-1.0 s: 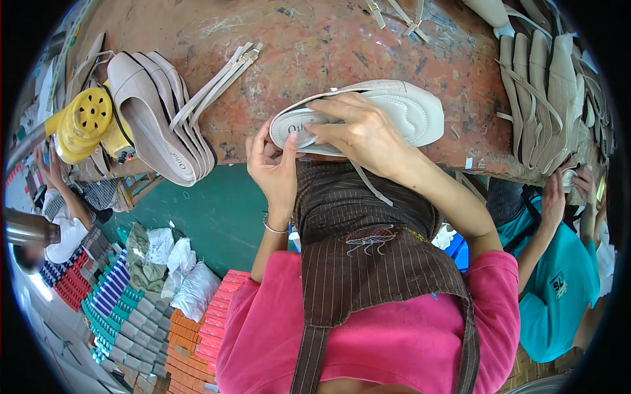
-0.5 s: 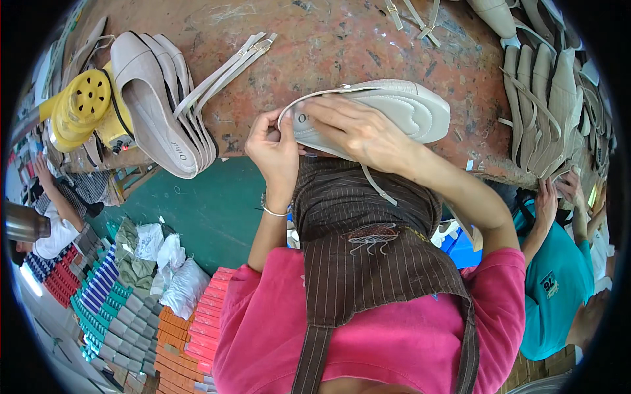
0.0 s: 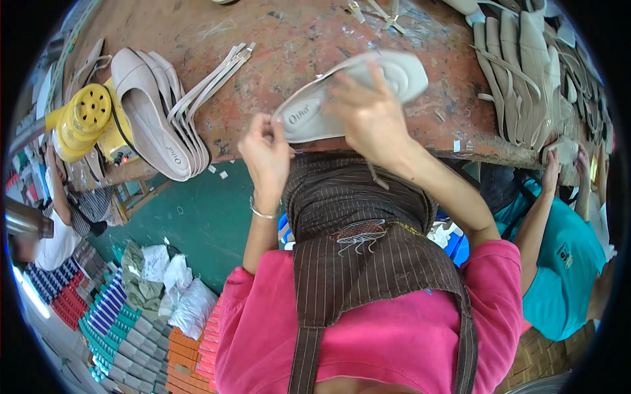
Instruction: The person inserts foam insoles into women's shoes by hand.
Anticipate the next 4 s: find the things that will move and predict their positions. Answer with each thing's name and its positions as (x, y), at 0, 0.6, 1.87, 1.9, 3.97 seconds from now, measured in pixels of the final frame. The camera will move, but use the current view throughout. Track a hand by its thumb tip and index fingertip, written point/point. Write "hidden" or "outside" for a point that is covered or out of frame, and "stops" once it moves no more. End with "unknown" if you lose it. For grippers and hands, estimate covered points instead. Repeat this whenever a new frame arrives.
beige slingback shoe: (350, 94) (374, 82) (371, 79) (371, 79) hidden
pale foam insole: (350, 98) (367, 102) (367, 100) (367, 100) hidden
nested stack of beige shoes: (160, 115) (160, 115) (160, 115) (160, 115) (144, 231)
left hand: (284, 121)/(283, 127) (378, 178)/(380, 143) (306, 160)/(297, 145) (248, 152)/(230, 143) (173, 228)/(159, 211)
right hand: (347, 110)/(335, 96) (372, 111)/(367, 86) (369, 100)/(366, 70) (381, 102)/(385, 69) (247, 163)/(220, 146)

